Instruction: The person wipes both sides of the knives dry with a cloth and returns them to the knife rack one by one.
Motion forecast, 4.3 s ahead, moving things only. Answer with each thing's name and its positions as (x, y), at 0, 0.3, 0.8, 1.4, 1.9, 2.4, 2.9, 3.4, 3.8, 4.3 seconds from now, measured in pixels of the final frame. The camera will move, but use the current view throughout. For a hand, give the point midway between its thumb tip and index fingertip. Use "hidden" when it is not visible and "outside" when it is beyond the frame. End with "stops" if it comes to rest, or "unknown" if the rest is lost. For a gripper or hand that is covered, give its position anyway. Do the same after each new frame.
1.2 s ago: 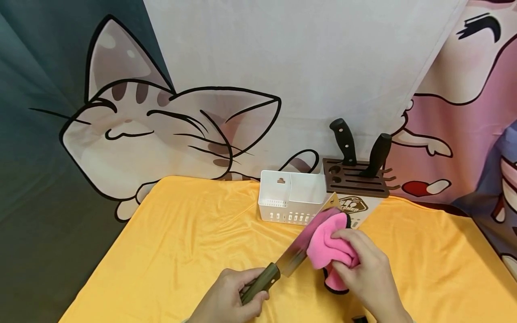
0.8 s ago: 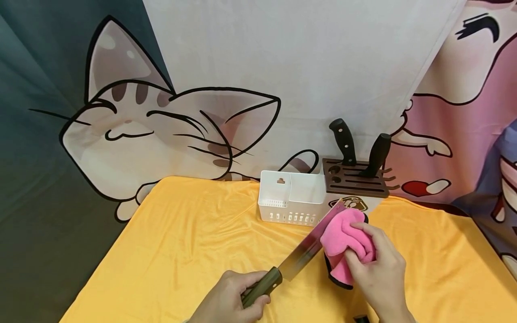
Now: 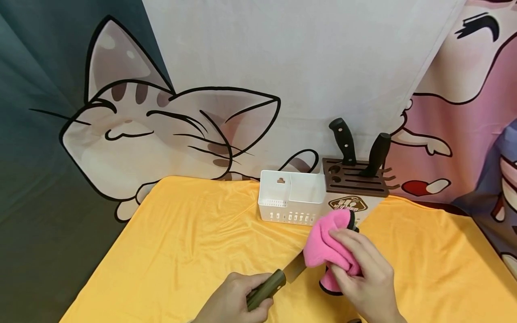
kitchen knife with olive green handle: (296, 266) (287, 268) (290, 246) (294, 247) (284, 229) (302, 192) (312, 177) (328, 165) (347, 159) (362, 169)
pink cloth with black trim: (331, 248) (316, 255) (306, 268) (335, 265) (381, 254) (429, 243) (438, 238) (422, 244) (411, 246) (408, 246)
left hand: (274, 300) (273, 297) (270, 288) (263, 272) (245, 240) (254, 192) (272, 169) (299, 136) (340, 112) (376, 129)
right hand: (332, 248) (319, 257) (306, 274) (333, 265) (376, 248) (436, 234) (446, 228) (417, 232) (401, 239) (399, 238)

